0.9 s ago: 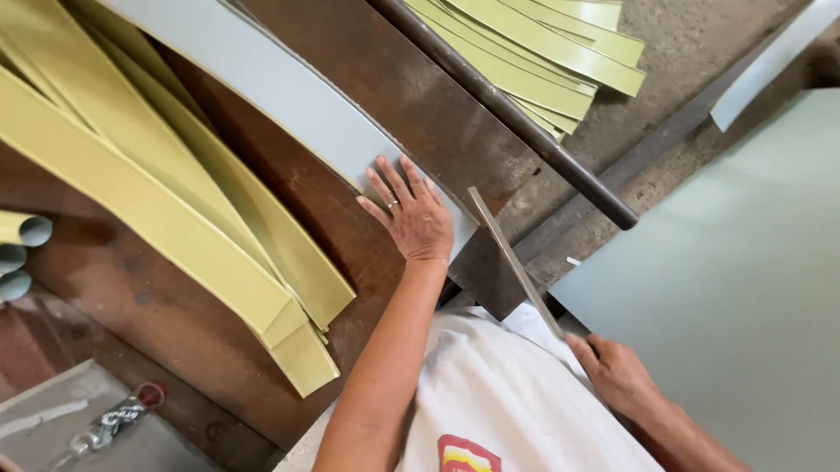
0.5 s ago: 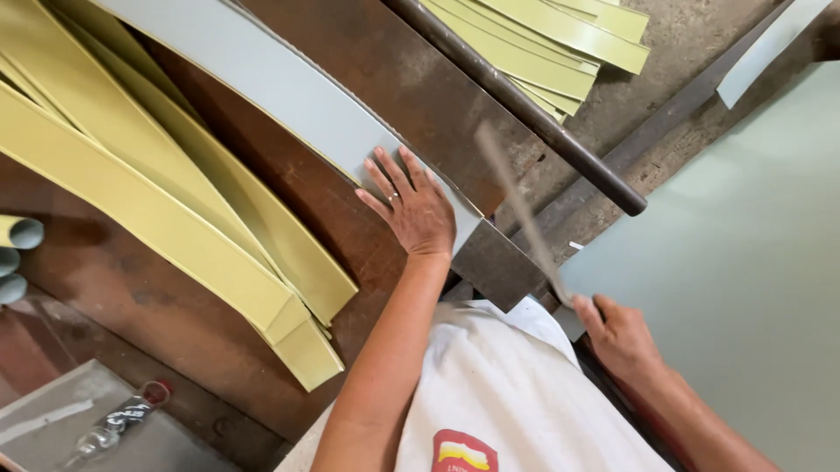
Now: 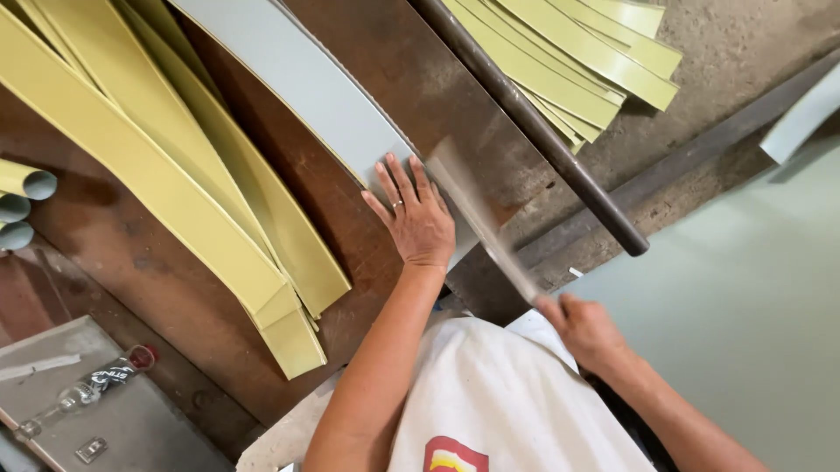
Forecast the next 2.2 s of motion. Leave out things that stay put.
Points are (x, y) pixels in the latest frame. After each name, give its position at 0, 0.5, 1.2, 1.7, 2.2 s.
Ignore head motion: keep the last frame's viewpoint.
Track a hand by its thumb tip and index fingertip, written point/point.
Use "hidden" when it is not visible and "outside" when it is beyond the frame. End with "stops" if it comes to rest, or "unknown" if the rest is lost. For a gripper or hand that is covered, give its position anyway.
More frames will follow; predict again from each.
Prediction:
flat metal striking bar: (499, 252) (518, 235) (484, 248) (528, 224) (516, 273)
right hand: (540, 301)/(562, 318) (556, 296)/(571, 326) (528, 313)/(546, 344) (554, 310)/(571, 340) (546, 356)/(561, 381)

